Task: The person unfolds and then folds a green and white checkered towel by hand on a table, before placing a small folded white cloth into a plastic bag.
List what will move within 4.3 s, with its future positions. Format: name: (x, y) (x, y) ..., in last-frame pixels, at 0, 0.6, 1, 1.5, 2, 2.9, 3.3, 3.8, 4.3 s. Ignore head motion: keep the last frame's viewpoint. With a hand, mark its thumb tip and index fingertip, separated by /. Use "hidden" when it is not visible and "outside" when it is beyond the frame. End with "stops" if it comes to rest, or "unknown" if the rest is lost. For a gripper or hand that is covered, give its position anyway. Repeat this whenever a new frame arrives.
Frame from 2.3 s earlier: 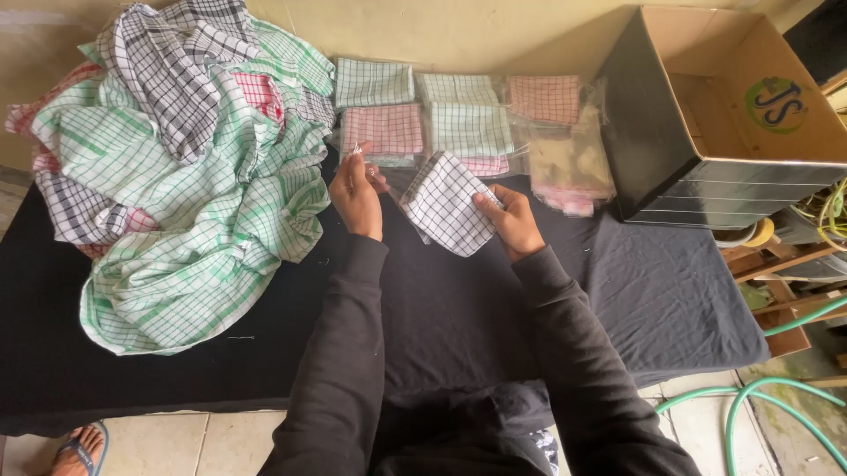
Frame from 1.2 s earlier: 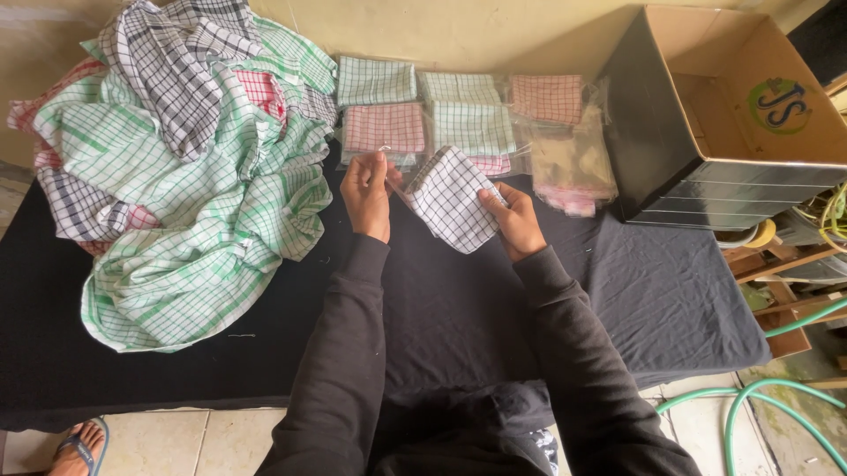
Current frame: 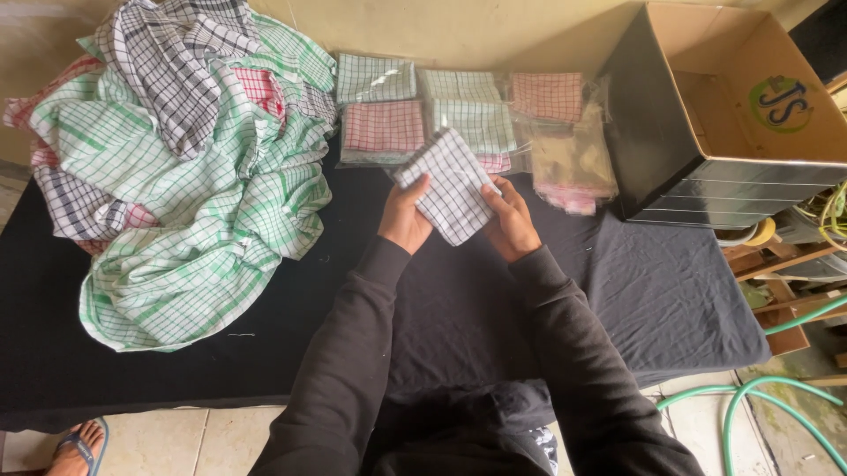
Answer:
small folded white checkered cloth: (449, 186) (443, 167) (437, 172) (448, 167) (438, 167) (443, 184) (445, 179) (449, 177) (446, 192)
clear plastic bag: (421, 156) (419, 135) (424, 155) (442, 165) (428, 168) (436, 184) (441, 183) (449, 185) (452, 195)
left hand: (435, 169)/(431, 147) (449, 181)/(445, 156) (428, 165)/(430, 149) (464, 185)/(456, 164) (431, 170)/(425, 151) (425, 169)/(423, 149) (440, 177)/(434, 152) (452, 185)/(444, 157) (371, 153)/(412, 155)
right hand: (483, 185)/(479, 178) (469, 191)/(488, 186) (464, 194)/(485, 187) (473, 188)/(494, 185) (476, 189)/(490, 193) (459, 198)/(450, 203) (463, 188)/(453, 187) (465, 183)/(460, 174) (465, 185)/(462, 193)

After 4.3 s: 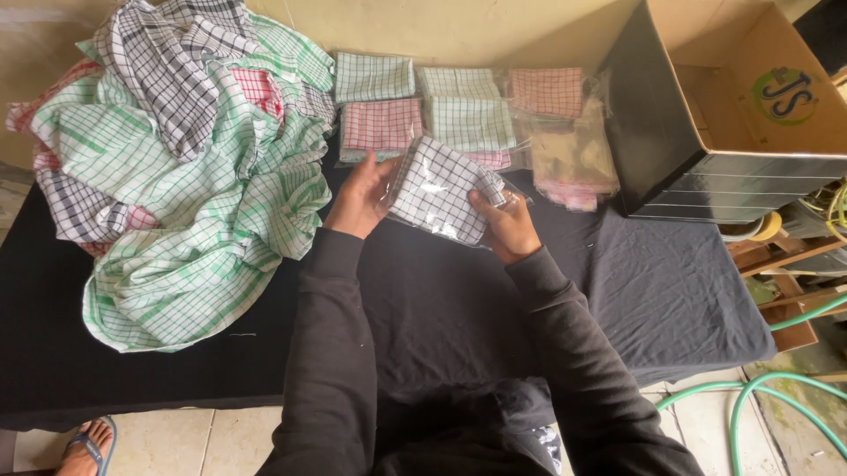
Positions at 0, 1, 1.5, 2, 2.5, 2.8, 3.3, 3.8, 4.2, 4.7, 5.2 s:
small folded white checkered cloth: (445, 190) (445, 196) (451, 193) (454, 194) (453, 196) (446, 180) (461, 181) (452, 213) (431, 175) (447, 224) (452, 233)
clear plastic bag: (451, 193) (453, 197) (459, 194) (462, 194) (461, 196) (460, 177) (475, 161) (451, 194) (431, 168) (459, 230) (461, 235)
left hand: (369, 152)/(411, 153) (412, 180)/(417, 185) (422, 177)/(424, 174) (409, 174)/(415, 169) (419, 174)/(424, 177) (402, 165)/(405, 153) (415, 184)/(406, 142) (436, 171)/(439, 168) (422, 160)/(422, 155) (515, 287)/(500, 245) (470, 237)/(453, 201)
right hand: (464, 183)/(460, 191) (467, 190)/(470, 196) (492, 185)/(486, 197) (496, 179)/(499, 192) (495, 178)/(497, 191) (537, 165)/(553, 150) (510, 143)/(556, 86) (469, 161)/(470, 159) (496, 156)/(490, 148) (522, 173)/(484, 194) (489, 221)/(484, 208)

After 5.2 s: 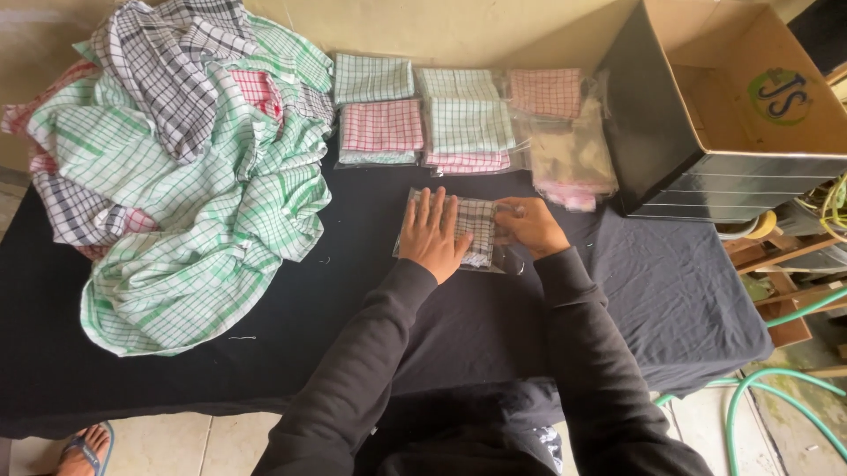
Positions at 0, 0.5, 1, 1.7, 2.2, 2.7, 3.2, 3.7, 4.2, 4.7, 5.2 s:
small folded white checkered cloth: (453, 231) (462, 227) (446, 210) (545, 58) (538, 76) stops
clear plastic bag: (462, 234) (473, 230) (459, 191) (558, 51) (549, 75) stops
black and white checkered towel: (168, 69) (168, 69) (168, 69) (168, 69) (168, 69) (168, 69) (168, 69) (168, 69) (156, 36) (334, 59) (428, 188)
left hand: (472, 235)/(453, 200) (471, 226)/(463, 172) (440, 181)/(428, 180) (427, 191)/(425, 193) (433, 201)/(429, 200) (428, 199)/(426, 201) (418, 196)/(416, 199) (255, 126)/(235, 108) (162, 62)/(163, 71) (366, 25)/(361, 45) (527, 184)/(516, 136)
right hand: (490, 220)/(485, 207) (497, 207)/(487, 202) (488, 216)/(477, 193) (574, 66)/(573, 64) (558, 102)/(564, 99) (545, 141)/(538, 130) (521, 179)/(513, 174) (518, 183)/(510, 177) (521, 188)/(511, 184) (512, 184)/(505, 176) (524, 179)/(520, 169)

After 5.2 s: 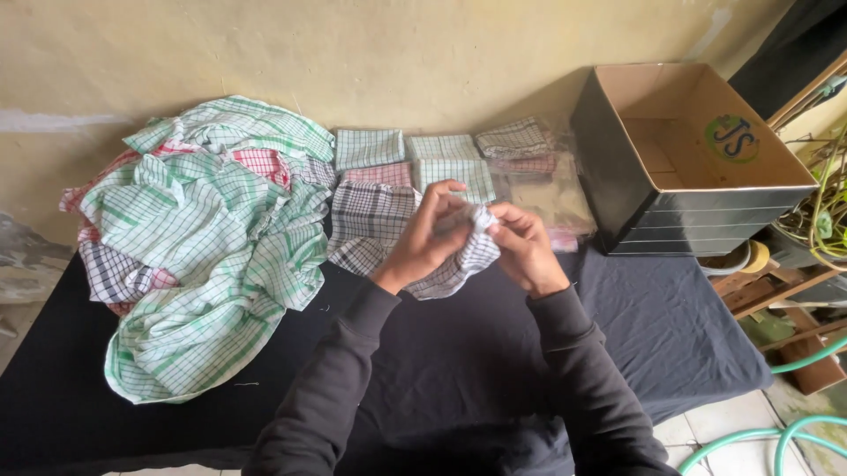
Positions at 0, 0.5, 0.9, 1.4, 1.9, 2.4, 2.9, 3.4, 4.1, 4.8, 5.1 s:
black and white checkered towel: (404, 238) (465, 229) (477, 238) (442, 246) (483, 256) (447, 330) (447, 326) (449, 320) (438, 299) (439, 331) (441, 334)
left hand: (479, 229)/(471, 191) (391, 215)/(410, 194) (390, 187)/(410, 197) (293, 166)/(302, 195) (280, 194)/(310, 171) (330, 231)/(330, 215) (354, 236)/(349, 228) (333, 204)/(336, 202) (326, 209)/(325, 200) (311, 326)/(323, 320) (338, 264)/(346, 253)
right hand: (485, 226)/(481, 217) (576, 191)/(568, 172) (634, 213)/(636, 217) (600, 277)/(576, 254) (708, 147)/(707, 157) (546, 213)/(531, 194) (531, 241)/(529, 230) (533, 206)/(532, 199) (545, 203)/(547, 195) (565, 329)/(547, 315) (553, 265)/(544, 257)

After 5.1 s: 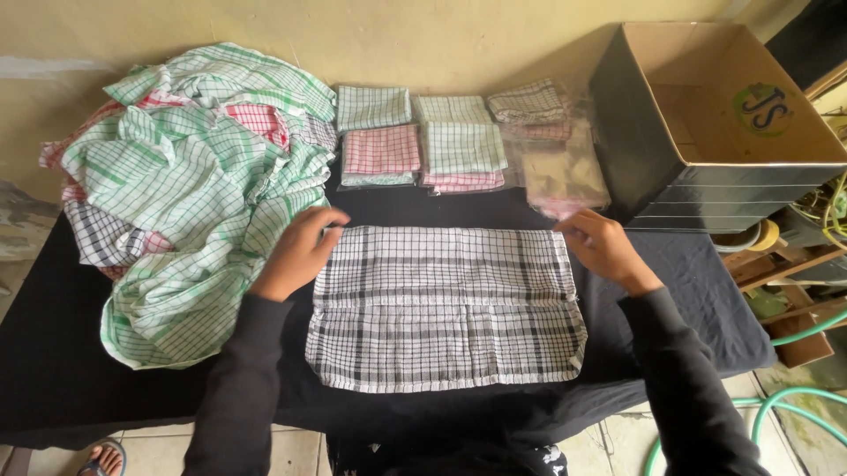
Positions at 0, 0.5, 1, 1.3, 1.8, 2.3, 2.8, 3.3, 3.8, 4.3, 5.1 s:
black and white checkered towel: (446, 305) (445, 304) (445, 276) stops
left hand: (340, 231)/(348, 219) (354, 235)/(348, 233) (337, 205)/(331, 198) (342, 261)/(344, 246) (340, 375)/(335, 359) (325, 366)/(330, 362) (321, 228)/(318, 211) (332, 215)/(315, 198) (324, 210)/(317, 221) (335, 223)/(322, 228) (334, 212)/(320, 200)
right hand: (564, 238)/(555, 229) (539, 245)/(536, 232) (544, 204)/(554, 195) (552, 258)/(543, 238) (571, 323)/(558, 310) (597, 342)/(589, 341) (588, 292)/(583, 289) (549, 220)/(553, 200) (554, 219)/(553, 206) (553, 220)/(551, 210) (555, 211)/(554, 197)

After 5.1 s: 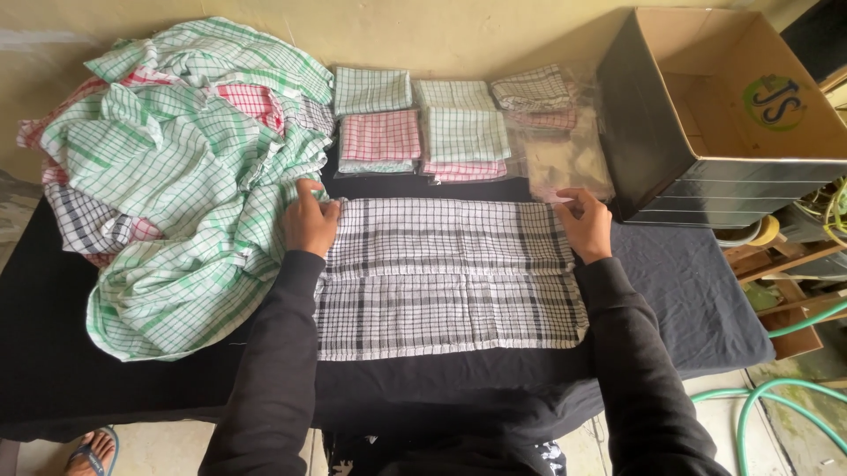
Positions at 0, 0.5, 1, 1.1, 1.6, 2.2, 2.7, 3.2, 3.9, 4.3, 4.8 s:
black and white checkered towel: (450, 276) (449, 275) (450, 271) (449, 271) (451, 271) (446, 276) (446, 276) (442, 273) (445, 239) (445, 230) (444, 230)
left hand: (332, 204)/(318, 191) (325, 197)/(311, 185) (322, 192)/(314, 183) (323, 192)/(315, 183) (326, 194)/(318, 184) (394, 230)/(383, 199) (352, 268)/(355, 256) (318, 351)/(321, 347) (334, 208)/(331, 209) (330, 196)/(329, 196) (329, 200)/(327, 200)
right hand: (560, 206)/(559, 192) (563, 200)/(568, 187) (558, 203)/(566, 185) (558, 201)/(565, 185) (559, 198)/(565, 188) (506, 234)/(505, 203) (552, 270)/(543, 250) (584, 347)/(583, 345) (555, 217)/(558, 213) (552, 201)/(558, 197) (551, 204)/(550, 198)

